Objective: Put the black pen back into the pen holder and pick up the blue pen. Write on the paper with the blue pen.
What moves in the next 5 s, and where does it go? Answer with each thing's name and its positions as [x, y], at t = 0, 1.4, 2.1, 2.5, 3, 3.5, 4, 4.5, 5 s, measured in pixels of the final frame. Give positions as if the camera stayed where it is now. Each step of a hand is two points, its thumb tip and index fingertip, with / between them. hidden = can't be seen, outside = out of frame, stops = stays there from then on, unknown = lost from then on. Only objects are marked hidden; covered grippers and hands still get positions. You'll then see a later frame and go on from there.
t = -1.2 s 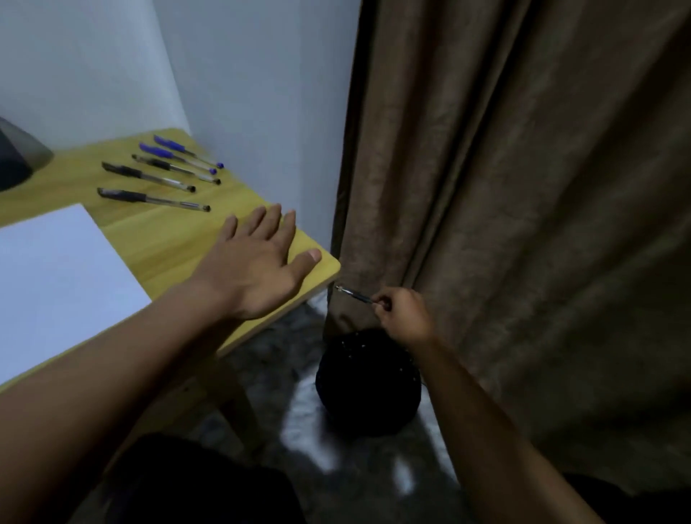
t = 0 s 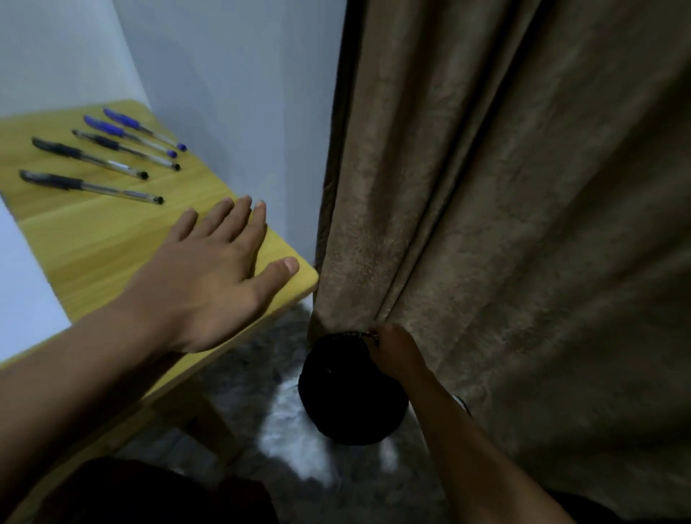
bunch of black pens: [99, 165] [122, 172] [117, 162] [73, 154] [68, 148] [81, 155] [89, 154] [93, 156] [68, 124]
pair of blue pens: [138, 134] [128, 129] [147, 133] [153, 135] [152, 141] [149, 138] [154, 138] [150, 135] [136, 117]
left hand: [292, 257]/[267, 193] [92, 155]/[75, 170] [102, 136]/[72, 135] [92, 145]/[56, 134] [81, 143]/[69, 131] [86, 145]/[75, 149] [106, 150]/[90, 143] [105, 149]/[101, 130] [66, 123]/[64, 102]
right hand: [368, 337]/[367, 337] [139, 127]/[140, 115] [159, 136]/[152, 137] [168, 148]/[168, 139] [156, 151]/[166, 146] [156, 149]/[157, 136] [161, 146]/[168, 142] [163, 148]/[159, 141] [148, 128]/[143, 123]

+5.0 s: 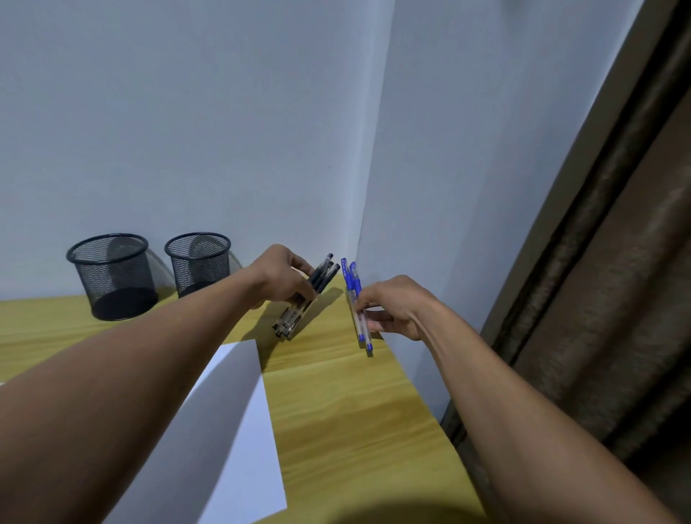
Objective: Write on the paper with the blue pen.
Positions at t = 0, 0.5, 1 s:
bunch of black pens: [307, 297] [262, 239] [101, 163]
pair of blue pens: [357, 307] [321, 256] [202, 180]
left hand: [310, 300]/[313, 285] [267, 244]/[265, 219] [109, 170]/[96, 136]
right hand: [359, 312]/[356, 307] [320, 269]/[318, 257] [201, 203]/[198, 188]

